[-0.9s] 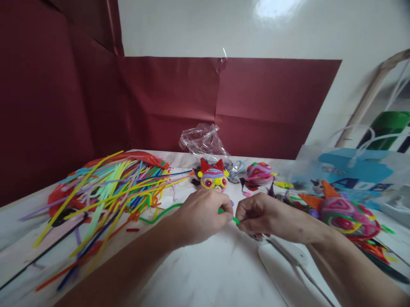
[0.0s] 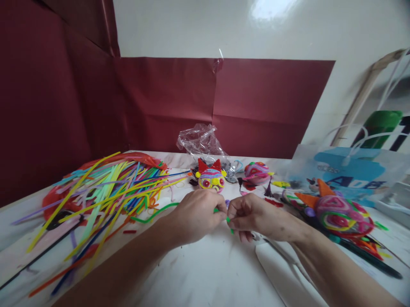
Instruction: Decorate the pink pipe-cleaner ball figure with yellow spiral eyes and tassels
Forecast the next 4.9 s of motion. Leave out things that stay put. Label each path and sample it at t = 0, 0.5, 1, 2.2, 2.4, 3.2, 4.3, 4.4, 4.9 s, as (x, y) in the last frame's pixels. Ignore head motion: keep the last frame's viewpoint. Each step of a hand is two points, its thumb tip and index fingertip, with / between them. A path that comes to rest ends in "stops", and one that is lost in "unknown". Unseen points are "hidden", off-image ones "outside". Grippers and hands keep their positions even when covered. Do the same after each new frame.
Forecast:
green pipe cleaner: (175, 205) (174, 208) (173, 213) (167, 220) (167, 220) (219, 199) (172, 227) (163, 216) hidden
left hand: (222, 215)/(224, 220) (221, 207)/(222, 213) (220, 207)/(224, 212) (217, 218)/(221, 223) (216, 218)/(220, 223) (217, 202)/(215, 208) (219, 236)/(222, 242) (207, 221)/(210, 227) (150, 173)/(149, 168)
right hand: (229, 227)/(233, 227) (226, 216)/(233, 216) (228, 220)/(235, 220) (228, 227)/(234, 229) (229, 229)/(237, 231) (222, 196)/(228, 204) (235, 242)/(238, 249) (231, 240)/(235, 247) (223, 235)/(225, 240)

